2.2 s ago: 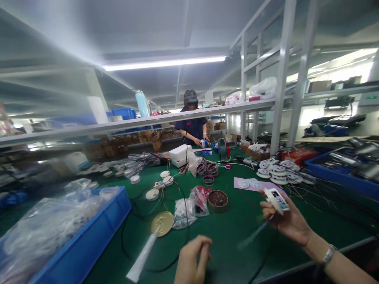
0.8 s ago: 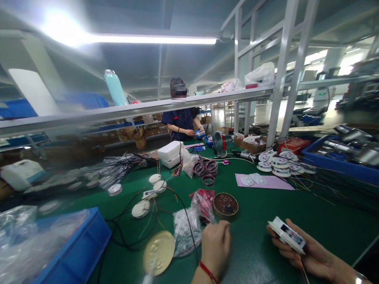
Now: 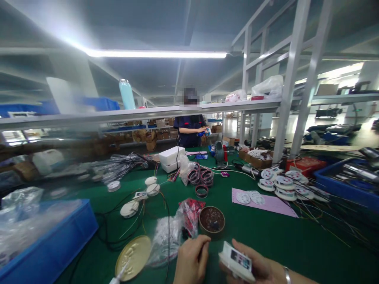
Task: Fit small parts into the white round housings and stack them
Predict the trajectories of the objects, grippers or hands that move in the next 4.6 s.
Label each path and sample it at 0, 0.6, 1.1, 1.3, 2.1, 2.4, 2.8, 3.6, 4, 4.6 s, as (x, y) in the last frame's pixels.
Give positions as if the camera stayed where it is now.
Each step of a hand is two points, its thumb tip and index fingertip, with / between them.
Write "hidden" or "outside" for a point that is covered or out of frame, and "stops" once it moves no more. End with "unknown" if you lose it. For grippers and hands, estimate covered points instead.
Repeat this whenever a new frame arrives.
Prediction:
white round meter housing with wires: (237, 261) (232, 253) (227, 247) (225, 244) (221, 235) (221, 236) (219, 241) stops

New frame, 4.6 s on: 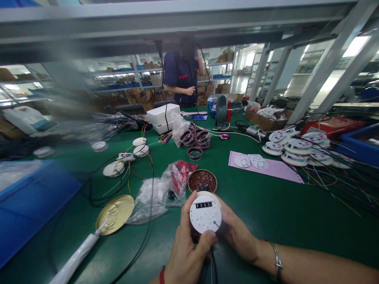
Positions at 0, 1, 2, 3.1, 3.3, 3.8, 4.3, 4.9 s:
white round meter housing with wires: (205, 213) (205, 213) (227, 195) (207, 210) (207, 209) (207, 207) (208, 203) (206, 196)
left hand: (211, 228)/(193, 195) (209, 228)/(192, 195) (136, 189)/(139, 187) (151, 199)/(151, 190) (154, 198)/(154, 194) (154, 200)/(155, 200) (142, 201)/(142, 202) (171, 199)/(173, 198)
right hand: (217, 207)/(201, 194) (214, 210)/(201, 194) (247, 185)/(208, 190) (223, 199)/(197, 209) (223, 198)/(195, 209) (222, 196)/(195, 206) (223, 195)/(198, 202) (222, 195)/(200, 192)

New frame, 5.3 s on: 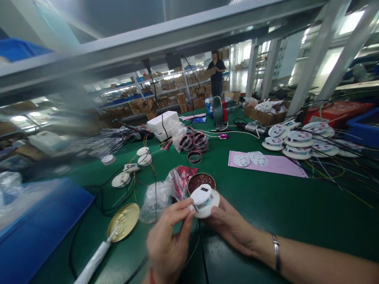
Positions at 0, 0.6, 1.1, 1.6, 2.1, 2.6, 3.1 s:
white round meter housing with wires: (204, 200) (209, 203) (210, 205) (210, 204) (213, 208) (200, 243) (206, 246)
left hand: (189, 216)/(191, 213) (195, 218)/(198, 222) (196, 222)/(200, 225) (200, 219)/(197, 219) (204, 228)/(213, 221) (168, 204)/(172, 199) (184, 197)/(187, 191)
right hand: (212, 209)/(202, 193) (212, 228)/(211, 192) (213, 230)/(212, 191) (210, 222)/(212, 191) (214, 219)/(208, 194) (206, 239)/(190, 261) (216, 240)/(195, 268)

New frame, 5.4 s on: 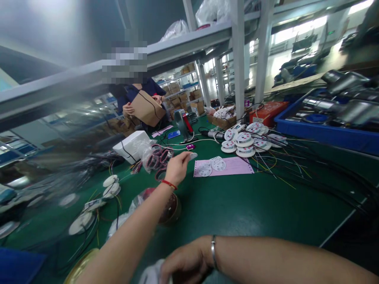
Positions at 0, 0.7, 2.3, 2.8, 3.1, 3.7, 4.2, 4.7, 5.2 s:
white round meter housing with wires: (154, 275) (154, 248) (147, 255) (152, 255) (138, 268) (147, 257) (150, 250) (150, 255) (149, 266)
white printed dial face: (192, 156) (149, 242) (146, 246) (151, 257) (139, 272) (148, 259) (150, 253) (151, 258) (148, 271)
left hand: (190, 156)/(194, 155) (139, 262)/(148, 242) (142, 270)/(153, 253) unknown
right hand: (152, 281)/outside (152, 249)/(145, 253) (155, 227)/(141, 257) (149, 258)/(146, 236) (137, 266)/(139, 268) (145, 246)/(144, 252) (145, 251)/(149, 240) (145, 258)/(151, 245) (143, 268)/(154, 260)

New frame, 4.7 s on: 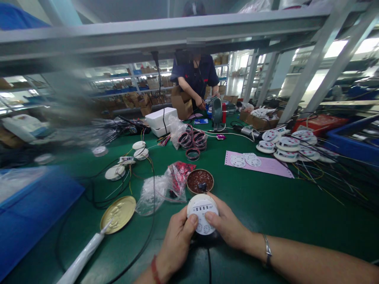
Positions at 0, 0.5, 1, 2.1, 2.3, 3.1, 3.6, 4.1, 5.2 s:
white round meter housing with wires: (202, 214) (198, 223) (201, 233) (202, 208) (202, 208) (202, 208) (204, 203) (226, 182) (204, 215)
white printed dial face: (203, 216) (198, 226) (205, 228) (202, 210) (201, 210) (201, 212) (204, 203) (231, 178) (207, 212)
left hand: (197, 215)/(204, 215) (197, 211)/(194, 216) (166, 190)/(167, 188) (172, 196)/(174, 196) (189, 209)/(188, 210) (196, 214)/(188, 212) (174, 213)/(182, 219) (194, 221)/(196, 228) (168, 191)/(173, 190)
right hand: (204, 214)/(199, 206) (195, 222)/(197, 220) (205, 223)/(188, 226) (200, 210)/(197, 196) (198, 212)/(197, 196) (199, 216)/(198, 201) (202, 204)/(200, 191) (228, 169)/(217, 171) (200, 210)/(193, 206)

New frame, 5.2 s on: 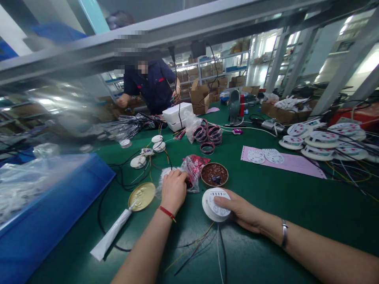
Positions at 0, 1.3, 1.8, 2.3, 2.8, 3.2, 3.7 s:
white round meter housing with wires: (217, 204) (226, 195) (227, 192) (225, 193) (223, 196) (217, 208) (217, 208)
white printed dial face: (220, 203) (228, 196) (227, 195) (226, 197) (227, 196) (220, 206) (220, 206)
left hand: (183, 181)/(188, 181) (207, 189)/(206, 189) (218, 201)/(219, 202) (219, 199)/(208, 196) (196, 184)/(193, 184) (190, 181)/(191, 181) (189, 181)/(190, 182)
right hand: (213, 199)/(206, 196) (222, 190)/(224, 190) (221, 190)/(228, 189) (219, 192)/(227, 190) (221, 191)/(218, 190) (214, 202)/(208, 202) (213, 202)/(207, 200)

